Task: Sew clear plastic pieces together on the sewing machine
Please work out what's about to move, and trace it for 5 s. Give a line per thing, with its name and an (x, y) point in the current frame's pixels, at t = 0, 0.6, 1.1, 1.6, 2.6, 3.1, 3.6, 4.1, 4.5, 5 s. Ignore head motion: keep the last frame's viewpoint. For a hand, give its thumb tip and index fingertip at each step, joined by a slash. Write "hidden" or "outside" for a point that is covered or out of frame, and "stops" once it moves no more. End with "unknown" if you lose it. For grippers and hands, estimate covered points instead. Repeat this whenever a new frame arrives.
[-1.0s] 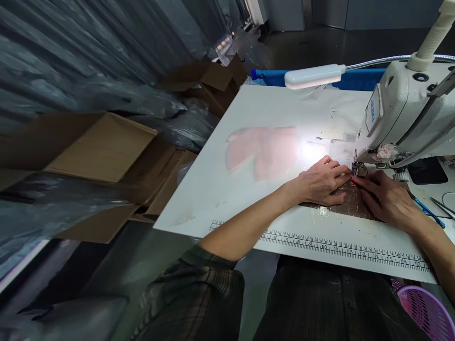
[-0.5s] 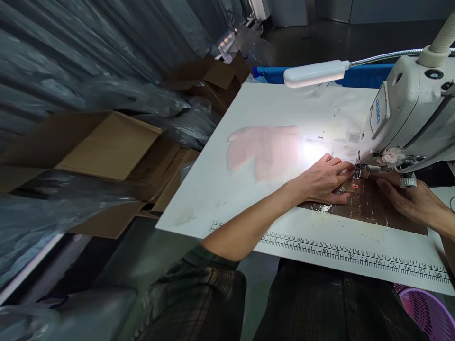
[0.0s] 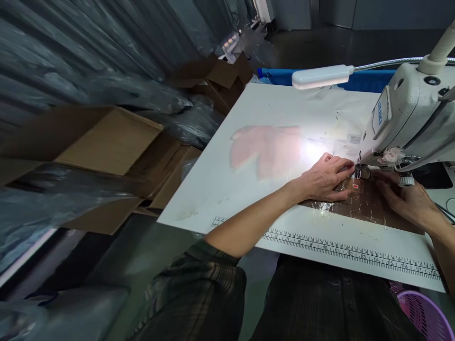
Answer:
clear plastic piece: (347, 152) (348, 130) (335, 108) hidden hidden hidden hidden hidden hidden hidden
clear plastic piece: hidden hidden hidden hidden (284, 149) (305, 170) (352, 218) (344, 212) (348, 195) (351, 197)
left hand: (350, 189)/(354, 171) (353, 141)/(351, 142) (341, 109)/(341, 100) (322, 134)/(327, 134) (280, 150)/(274, 157) (312, 176)/(305, 179) (364, 236)/(362, 228) (342, 209)/(336, 208) (346, 155)/(341, 158) (344, 175)/(352, 180)

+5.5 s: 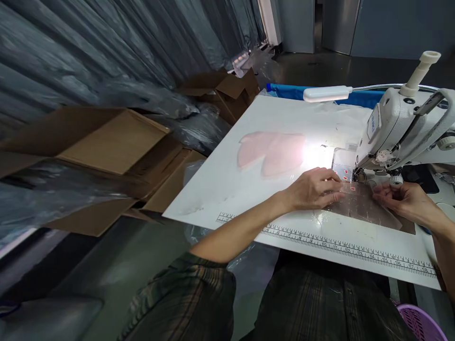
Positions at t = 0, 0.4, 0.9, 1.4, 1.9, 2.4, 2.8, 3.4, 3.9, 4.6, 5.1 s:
clear plastic piece: (353, 199) (335, 195) (337, 196) (334, 194) (333, 194) (333, 194) (339, 195) (342, 195) (342, 195) (346, 194) (346, 195)
left hand: (346, 197)/(341, 192) (341, 182)/(338, 179) (334, 188)/(329, 163) (326, 179)/(325, 164) (327, 183)/(327, 167) (327, 183)/(326, 168) (341, 184)/(337, 186) (349, 187)/(351, 176) (348, 187)/(352, 176) (350, 190)/(348, 186) (345, 197)/(347, 189)
right hand: (369, 196)/(375, 197) (336, 187)/(332, 185) (352, 196)/(344, 188) (357, 195)/(346, 186) (356, 197)/(344, 188) (357, 206)/(343, 201) (356, 206)/(343, 201) (357, 200)/(347, 191) (357, 200)/(346, 191) (359, 198)/(348, 191) (359, 198)/(350, 190)

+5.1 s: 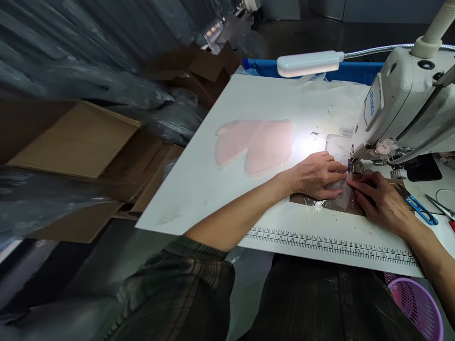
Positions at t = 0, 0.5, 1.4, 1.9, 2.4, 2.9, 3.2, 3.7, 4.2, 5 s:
clear plastic piece: (342, 188) (342, 181) (346, 186) (345, 191) (345, 191) (345, 192) (346, 192) (345, 183) (343, 175) (340, 152)
left hand: (341, 191)/(342, 181) (343, 179)/(345, 167) (343, 183)/(339, 186) (345, 185)/(343, 186) (343, 185)/(342, 189) (343, 186)/(339, 191) (343, 190)/(337, 195) (339, 193)/(339, 190) (340, 191)/(341, 181) (342, 188)/(343, 171)
right hand: (356, 191)/(345, 182) (357, 190)/(346, 178) (357, 189)/(354, 186) (357, 183)/(350, 181) (363, 179)/(354, 177) (356, 186)/(347, 175) (356, 187)/(346, 178) (356, 186)/(346, 176) (356, 188)/(347, 176) (368, 174)/(361, 179)

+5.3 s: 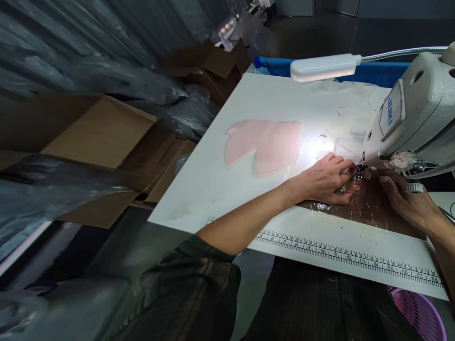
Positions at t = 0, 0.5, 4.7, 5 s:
clear plastic piece: hidden hidden (339, 226) (333, 214)
left hand: (350, 193)/(352, 174) (348, 173)/(359, 158) (340, 259)/(327, 255) (319, 178)/(327, 181)
right hand: (378, 177)/(373, 179) (376, 190)/(371, 184) (351, 293)/(337, 197) (344, 252)/(330, 218)

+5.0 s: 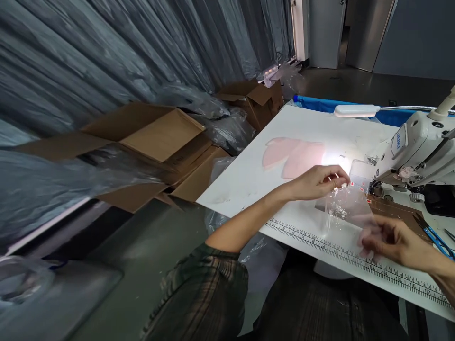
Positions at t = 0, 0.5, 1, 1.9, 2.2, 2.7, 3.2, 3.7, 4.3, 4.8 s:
clear plastic piece: (348, 214) (369, 211) (369, 213) (369, 213) (358, 206) (354, 207) stops
left hand: (340, 183)/(345, 187) (350, 208)/(358, 206) (358, 222)/(357, 209) (361, 219)/(355, 206) (362, 192)/(353, 205) (350, 204)/(350, 189) (348, 198)/(346, 183) stops
right hand: (358, 242)/(344, 222) (381, 215)/(383, 217) unknown

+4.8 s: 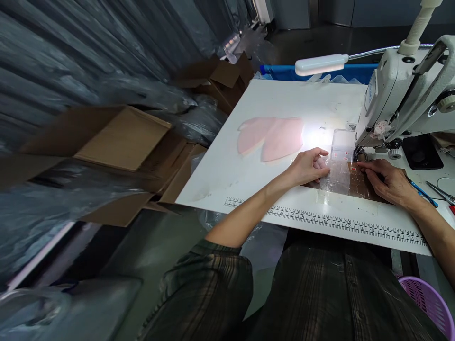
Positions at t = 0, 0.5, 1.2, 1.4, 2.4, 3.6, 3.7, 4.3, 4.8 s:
clear plastic piece: (337, 175) (336, 176) (341, 177) (341, 178) (342, 178) (344, 178) (343, 178) (344, 175) (344, 167)
left hand: (328, 172)/(329, 156) (328, 172)/(329, 156) (344, 172)/(344, 167) (345, 176)/(345, 166) (347, 167)/(353, 158) (348, 170)/(348, 167) (346, 173)/(348, 168) (350, 171)/(350, 159) (349, 163)/(346, 153)
right hand: (366, 170)/(353, 164) (360, 181)/(345, 178) (357, 184)/(344, 181) (358, 184)/(346, 181) (359, 179)/(348, 172) (359, 179)/(346, 171) (360, 179)/(347, 172) (358, 178)/(347, 167) (358, 178)/(348, 166)

